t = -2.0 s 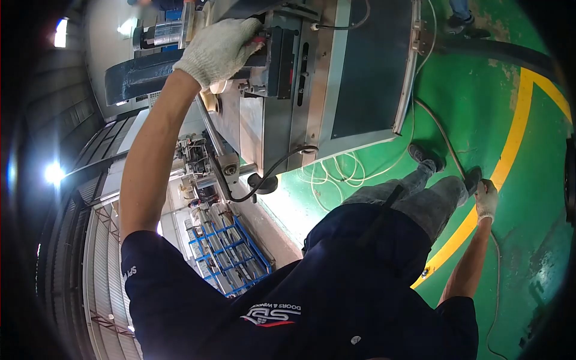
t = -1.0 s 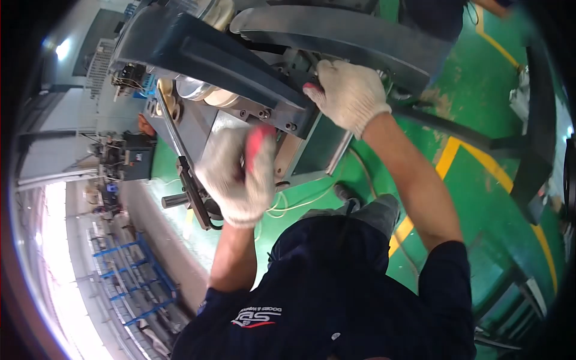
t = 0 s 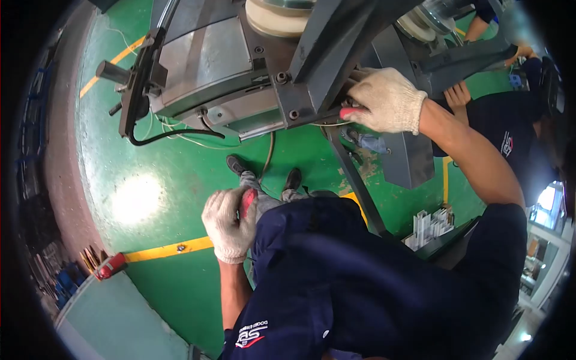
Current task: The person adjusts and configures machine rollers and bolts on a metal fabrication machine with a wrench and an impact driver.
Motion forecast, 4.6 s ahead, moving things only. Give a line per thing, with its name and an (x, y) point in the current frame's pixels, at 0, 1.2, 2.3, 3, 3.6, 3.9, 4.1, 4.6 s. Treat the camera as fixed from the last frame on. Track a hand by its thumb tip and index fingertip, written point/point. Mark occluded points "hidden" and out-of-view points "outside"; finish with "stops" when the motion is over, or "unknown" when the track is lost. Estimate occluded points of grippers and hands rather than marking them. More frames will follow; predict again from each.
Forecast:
steel socket-head bolt with washer: hidden hidden hidden hidden (346, 105) (347, 103) (349, 102) (332, 150)
left hand: (250, 197)/(245, 190) (291, 109)/(327, 99) (289, 106)/(324, 97) (292, 114)/(326, 111) (306, 123)/(336, 126) (307, 124)/(339, 127) (314, 129)/(342, 136) (311, 156)/(327, 147)
right hand: (345, 110)/(360, 101) (334, 102)/(356, 115) (339, 105)/(341, 94) (340, 113)/(359, 108) (342, 114)/(357, 105) (342, 117)/(355, 106) (349, 113)/(358, 101) (337, 169)/(332, 138)

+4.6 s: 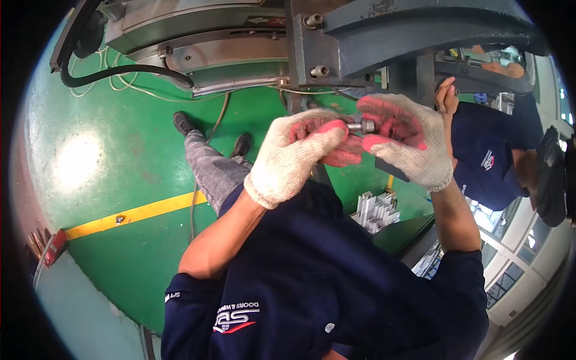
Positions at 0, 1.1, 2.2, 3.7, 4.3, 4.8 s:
steel socket-head bolt with washer: (362, 126) (370, 159) (441, 116) (442, 169) (445, 173) (440, 181)
left hand: (338, 128)/(350, 120) (361, 165)/(358, 167) (436, 118)/(429, 126) (440, 177)/(433, 175) (439, 177)/(449, 165) (388, 164)/(401, 136)
right hand: (367, 151)/(363, 111) (369, 174)/(371, 143) (444, 127)/(446, 108) (434, 175)/(441, 171) (444, 181)/(443, 169) (438, 189)/(443, 178)

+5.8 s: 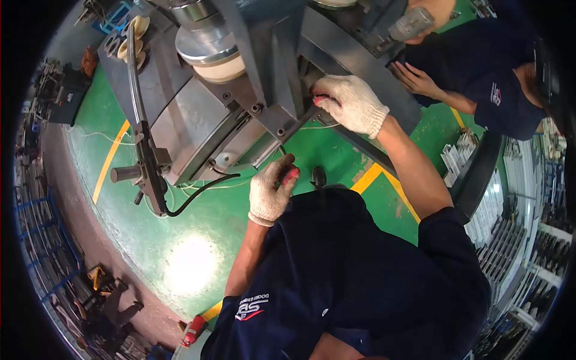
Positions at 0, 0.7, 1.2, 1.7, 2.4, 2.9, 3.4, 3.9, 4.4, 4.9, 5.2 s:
left hand: (296, 175)/(291, 157) (278, 179)/(274, 161) (260, 189)/(259, 171) (254, 191)/(254, 173) (255, 185)/(256, 168) (251, 182)/(252, 165) (254, 183)/(255, 166) (261, 183)/(263, 166) (259, 174)/(260, 158) (256, 167)/(258, 151) (245, 167)/(247, 152)
right hand: (317, 102)/(319, 91) (313, 104)/(323, 93) (312, 101)/(318, 97) (317, 101)/(328, 99) (311, 104)/(325, 98) (313, 101)/(323, 99) (314, 101)/(324, 97) (311, 99)/(332, 100) (313, 103)/(323, 97) (274, 139)/(283, 132) (273, 135)/(282, 129)

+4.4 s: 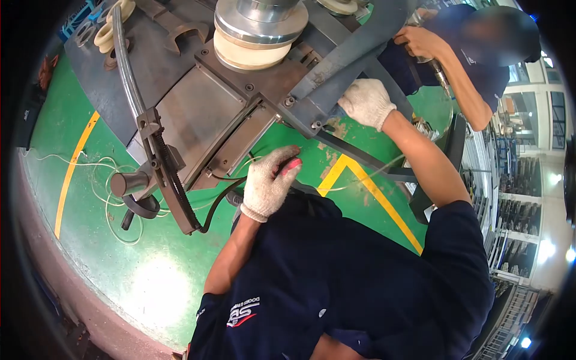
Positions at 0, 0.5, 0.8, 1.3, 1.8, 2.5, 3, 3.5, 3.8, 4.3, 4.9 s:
steel socket-head bolt: (316, 125) (313, 123) (312, 121) (309, 118) (327, 126) (330, 119) stops
left hand: (299, 167)/(295, 151) (296, 160)/(293, 144) (287, 161)/(284, 145) (295, 112)/(282, 97) (298, 109)/(290, 94) (295, 110)/(288, 95) (297, 109)/(287, 95) (298, 110)/(285, 93) (300, 110)/(290, 95) (298, 109)/(288, 96) (303, 106)/(287, 92)
right hand: (339, 98)/(344, 94) (311, 131)/(319, 125) (308, 127)/(317, 121) (304, 126)/(319, 123) (327, 135)/(331, 123) (333, 125)/(334, 121) (338, 125)/(337, 121) (334, 128)/(333, 121) (327, 129)/(330, 123) (323, 129)/(327, 122) (328, 127)/(331, 122)

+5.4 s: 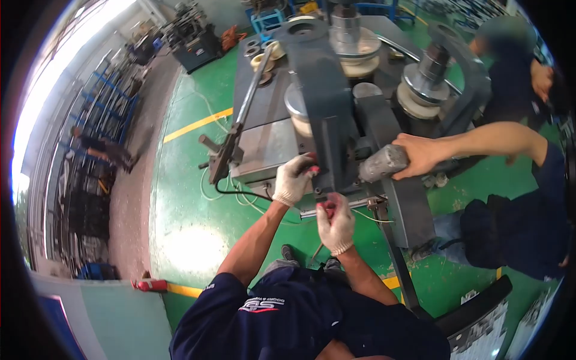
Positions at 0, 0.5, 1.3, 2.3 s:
left hand: (314, 173)/(314, 162) (236, 246)/(236, 239) (174, 193)/(176, 193) (228, 90)/(229, 92)
right hand: (320, 205)/(329, 198) (281, 247)/(289, 244) (231, 204)/(237, 206) (216, 178)/(218, 183)

